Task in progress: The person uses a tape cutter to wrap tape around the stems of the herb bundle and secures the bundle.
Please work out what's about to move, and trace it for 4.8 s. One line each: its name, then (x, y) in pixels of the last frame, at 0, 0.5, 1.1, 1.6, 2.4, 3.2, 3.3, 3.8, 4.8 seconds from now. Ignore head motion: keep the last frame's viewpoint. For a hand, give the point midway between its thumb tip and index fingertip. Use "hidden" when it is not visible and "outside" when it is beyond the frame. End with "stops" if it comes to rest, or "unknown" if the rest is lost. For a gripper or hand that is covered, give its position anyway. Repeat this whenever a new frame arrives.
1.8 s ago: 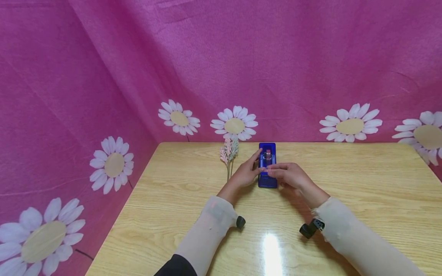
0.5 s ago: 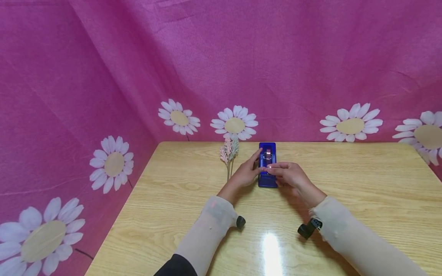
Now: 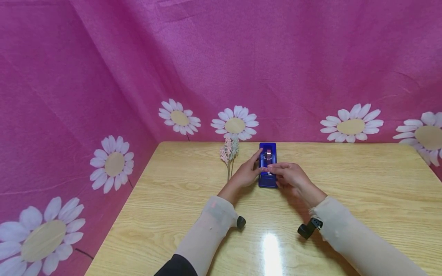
strip of clear tape: (269, 162) (270, 161) (269, 161) (269, 163) (270, 168) (270, 172) (270, 173) (271, 177) (271, 180)
right hand: (268, 166) (269, 165) (269, 166) (269, 168) (270, 175) (270, 183) (269, 185) (271, 189) (271, 193)

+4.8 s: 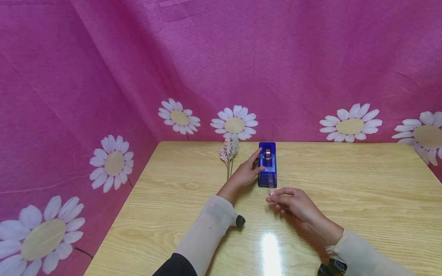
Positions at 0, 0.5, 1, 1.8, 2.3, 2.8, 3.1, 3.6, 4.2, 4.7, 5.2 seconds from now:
strip of clear tape: (271, 179) (270, 180) (270, 180) (270, 180) (271, 180) (271, 180) (271, 180) (271, 180) (270, 176) (270, 169) (270, 160)
left hand: (264, 155) (261, 154) (252, 151) (234, 160) (231, 172) (231, 183) (228, 182) (229, 178) (220, 174) (213, 173) (206, 177)
right hand: (270, 193) (270, 193) (270, 193) (271, 193) (270, 193) (270, 193) (270, 192) (271, 192) (270, 187) (271, 178) (275, 162)

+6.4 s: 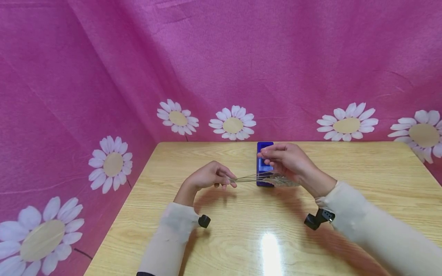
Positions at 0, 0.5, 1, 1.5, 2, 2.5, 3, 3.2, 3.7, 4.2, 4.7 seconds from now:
bundle of pink and green herb sprigs: (257, 178) (280, 178) (295, 179) (291, 181) (291, 181) (292, 180) (292, 179) (292, 178) (290, 179) (291, 181) (291, 183)
strip of clear tape: (264, 156) (264, 158) (264, 167) (264, 176) (265, 180) (265, 179) (266, 180) (267, 179) stops
left hand: (236, 179) (253, 177) (256, 178) (257, 179) (258, 180) (261, 182) (261, 181) (261, 181) (261, 182) (264, 182) (264, 183)
right hand: (263, 151) (260, 160) (261, 173) (262, 185) (264, 188) (264, 188) (268, 188) (271, 185) (271, 163) (269, 179) (267, 181)

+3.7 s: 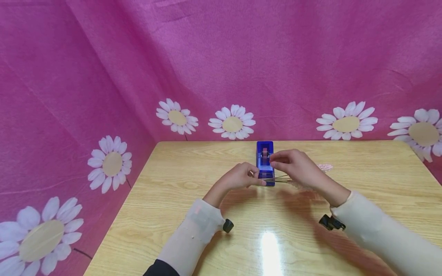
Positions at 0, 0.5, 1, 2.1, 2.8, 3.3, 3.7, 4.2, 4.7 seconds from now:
right hand: (270, 162) (269, 179) (266, 180) (266, 181) (267, 180) stops

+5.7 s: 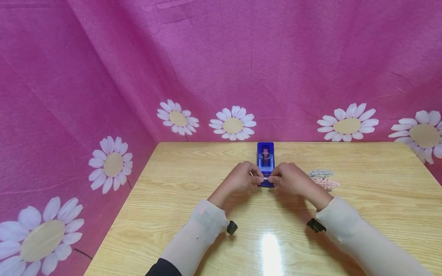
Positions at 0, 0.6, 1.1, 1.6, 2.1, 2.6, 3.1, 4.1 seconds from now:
right hand: (270, 180) (270, 180) (272, 179) (272, 178) (271, 178) (271, 171) (268, 154) (266, 155)

